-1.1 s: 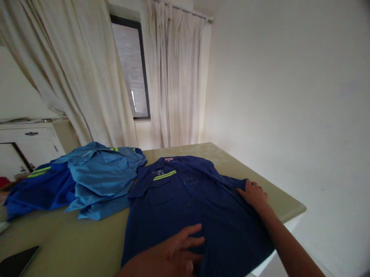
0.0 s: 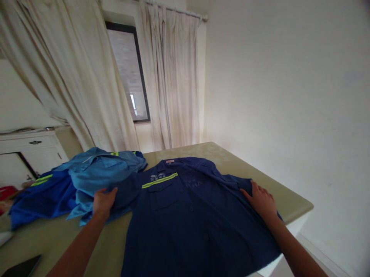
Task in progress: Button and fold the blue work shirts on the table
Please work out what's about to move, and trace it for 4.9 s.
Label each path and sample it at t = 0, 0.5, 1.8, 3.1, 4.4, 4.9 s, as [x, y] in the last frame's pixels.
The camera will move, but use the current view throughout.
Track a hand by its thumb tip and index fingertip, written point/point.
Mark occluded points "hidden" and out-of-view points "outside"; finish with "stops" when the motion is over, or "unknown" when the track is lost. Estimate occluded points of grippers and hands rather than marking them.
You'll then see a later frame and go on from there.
navy work shirt with neon stripes: [192, 212] [194, 209] [180, 206] [180, 204] [184, 212] [179, 208]
left hand: [114, 187]/[110, 187] [168, 192]/[163, 183] [182, 214]/[182, 199] [182, 202]/[179, 190] [183, 214]/[186, 200] [172, 192]/[176, 188]
right hand: [244, 188]/[252, 182] [250, 174]/[248, 179] [209, 165]/[209, 171] [209, 169]/[210, 161] unknown

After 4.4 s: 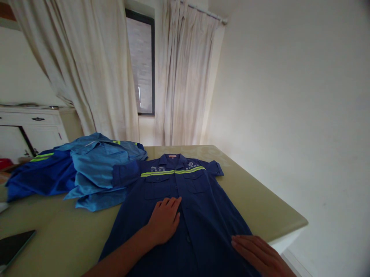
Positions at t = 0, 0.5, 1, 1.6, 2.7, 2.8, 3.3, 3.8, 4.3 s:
navy work shirt with neon stripes: [179, 209] [174, 205] [173, 206] [174, 209] stops
left hand: [178, 211]/[182, 198] [169, 189]/[173, 185] stops

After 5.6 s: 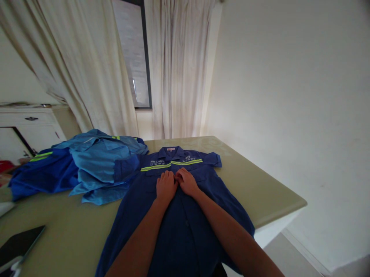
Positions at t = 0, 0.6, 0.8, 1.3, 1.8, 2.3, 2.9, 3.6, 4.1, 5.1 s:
navy work shirt with neon stripes: [177, 201] [178, 200] [177, 200] [178, 190] stops
right hand: [178, 177]/[176, 178] [180, 176]/[179, 172] [179, 179]/[178, 171] [180, 166]/[180, 161] [177, 180]/[181, 180] [185, 178]/[181, 176] [183, 177]/[183, 177] [183, 179]/[180, 179] stops

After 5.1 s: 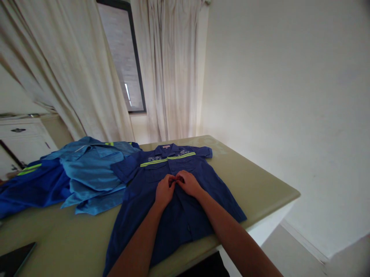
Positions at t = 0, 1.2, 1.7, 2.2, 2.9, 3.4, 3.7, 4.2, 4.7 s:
left hand: [174, 182]/[175, 180] [175, 181]/[175, 181] [176, 181]/[177, 175] [180, 205]/[182, 203] [181, 200]/[184, 202] [183, 198]/[185, 196] [181, 201]/[184, 200] stops
right hand: [179, 181]/[176, 181] [180, 176]/[178, 176] [184, 203]/[184, 199] [188, 194]/[189, 199] [187, 195]/[187, 202] [186, 202]/[185, 202] [187, 204]/[184, 203] [188, 197]/[186, 197] [188, 195]/[186, 198]

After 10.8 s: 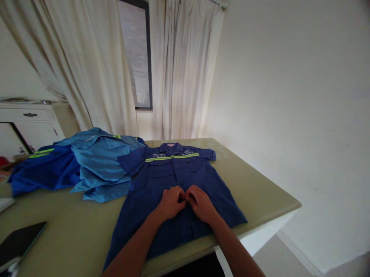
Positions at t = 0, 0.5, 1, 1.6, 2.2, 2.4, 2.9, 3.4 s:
left hand: [183, 202]/[184, 199] [186, 200]/[185, 198] [186, 198]/[186, 200] [184, 200]/[184, 200] [185, 199]/[184, 199] [186, 200]/[184, 200] [184, 201]/[183, 201] [187, 195]/[186, 198]

